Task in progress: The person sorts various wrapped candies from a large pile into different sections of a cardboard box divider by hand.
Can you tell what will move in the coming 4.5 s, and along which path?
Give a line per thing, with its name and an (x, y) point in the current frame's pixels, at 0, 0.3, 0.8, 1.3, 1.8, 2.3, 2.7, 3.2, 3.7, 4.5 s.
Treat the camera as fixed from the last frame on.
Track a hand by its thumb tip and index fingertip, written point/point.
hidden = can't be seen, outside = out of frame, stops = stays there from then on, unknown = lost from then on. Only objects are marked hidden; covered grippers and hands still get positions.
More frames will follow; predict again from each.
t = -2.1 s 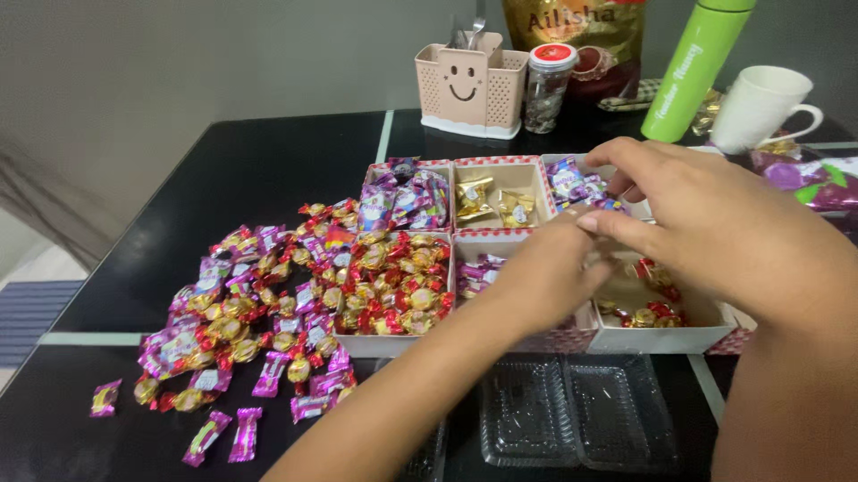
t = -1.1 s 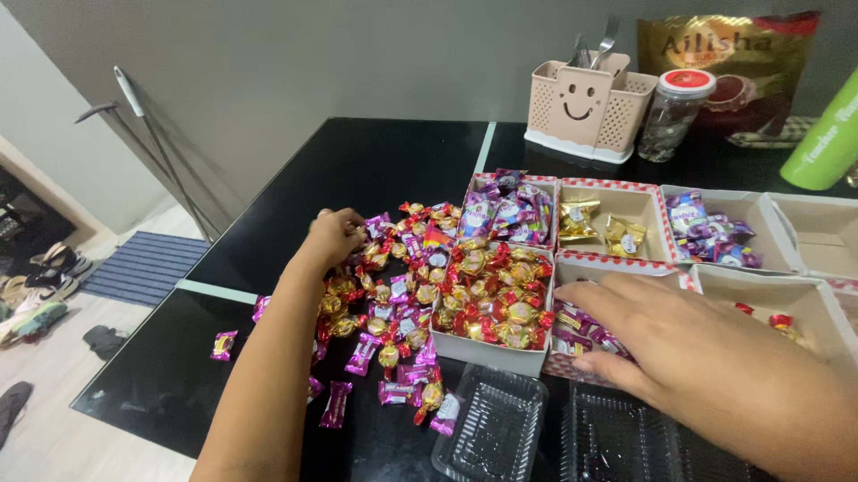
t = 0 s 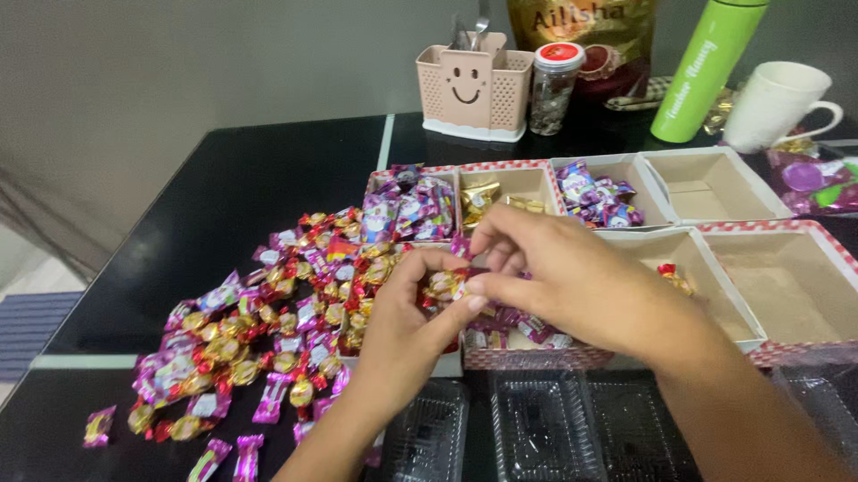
gold candy with red twisted ends: (444, 285) (449, 287) (463, 298) (462, 282) (572, 234) hidden hidden hidden hidden hidden
magenta wrapped candy: (460, 249) (474, 257) (488, 263) hidden hidden hidden hidden hidden hidden hidden
gold candy with red twisted ends: hidden hidden hidden hidden hidden hidden hidden (283, 281) (394, 268) (634, 242)
left hand: (480, 299)/(461, 272) (473, 294)/(466, 277) (483, 303)/(486, 289) (463, 292)/(453, 243) (395, 247)/(382, 210) (244, 239)/(219, 216) (299, 292)/(291, 264) (290, 296)/(282, 265) (289, 286)/(275, 266) (647, 264)/(642, 216)
right hand: (476, 282)/(480, 258) (487, 280)/(497, 273) (500, 260)/(487, 237) (513, 264)/(496, 231) (585, 225)/(576, 215) (669, 196)/(652, 162) (583, 247)/(579, 201) (561, 259)/(564, 211) (559, 262)/(557, 211) (663, 207)/(665, 146)

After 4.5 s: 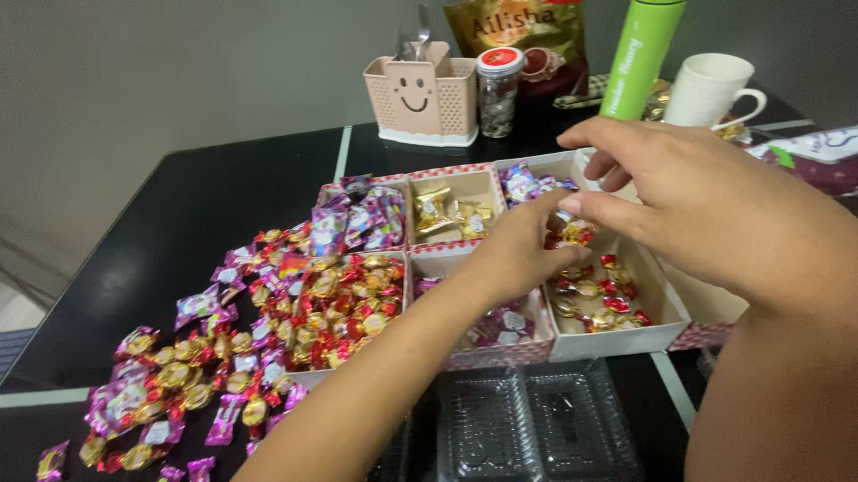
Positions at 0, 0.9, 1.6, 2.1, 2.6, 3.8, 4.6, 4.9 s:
handful of purple and gold candies: (123, 399) (123, 399) (149, 385) (152, 343) (151, 324) (380, 280) (361, 296) (363, 301)
gold candy with red twisted ends: hidden hidden hidden hidden (154, 344) (387, 306) (367, 327) (365, 339)
left hand: (581, 254)/(574, 209) (258, 259)/(235, 217) (189, 374)/(159, 340) (185, 330)/(167, 320) (137, 267)/(152, 269) (372, 231)/(387, 236) (353, 240)/(376, 247) (360, 243)/(383, 255)

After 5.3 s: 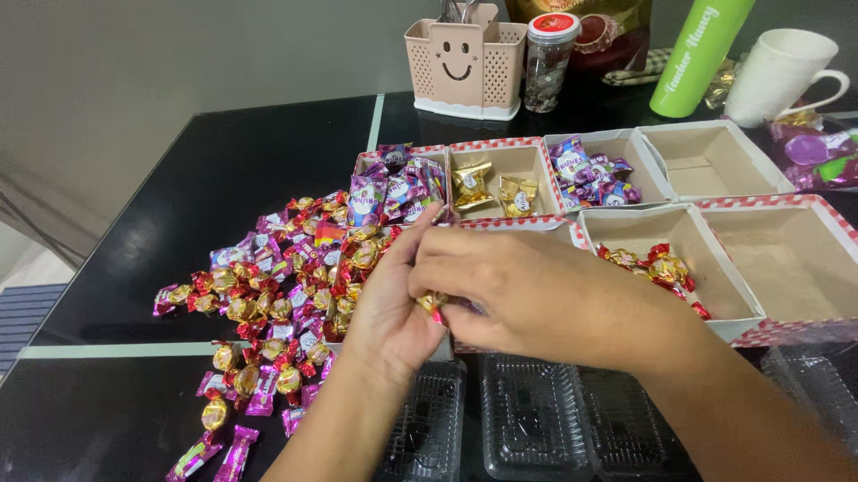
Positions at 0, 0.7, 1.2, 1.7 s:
handful of purple and gold candies: (434, 261) (440, 241) (450, 240) (423, 225)
gold candy with red twisted ends: (432, 303) (645, 218) hidden hidden
magenta candy with white label: hidden (444, 252) (460, 251) (473, 253)
left hand: (427, 212)/(453, 217) (425, 212)/(439, 206) (435, 218)/(448, 196) (416, 215)/(418, 192)
right hand: (446, 323)/(422, 296) (628, 211)/(623, 183) (462, 277)/(470, 230) (494, 256)/(485, 236)

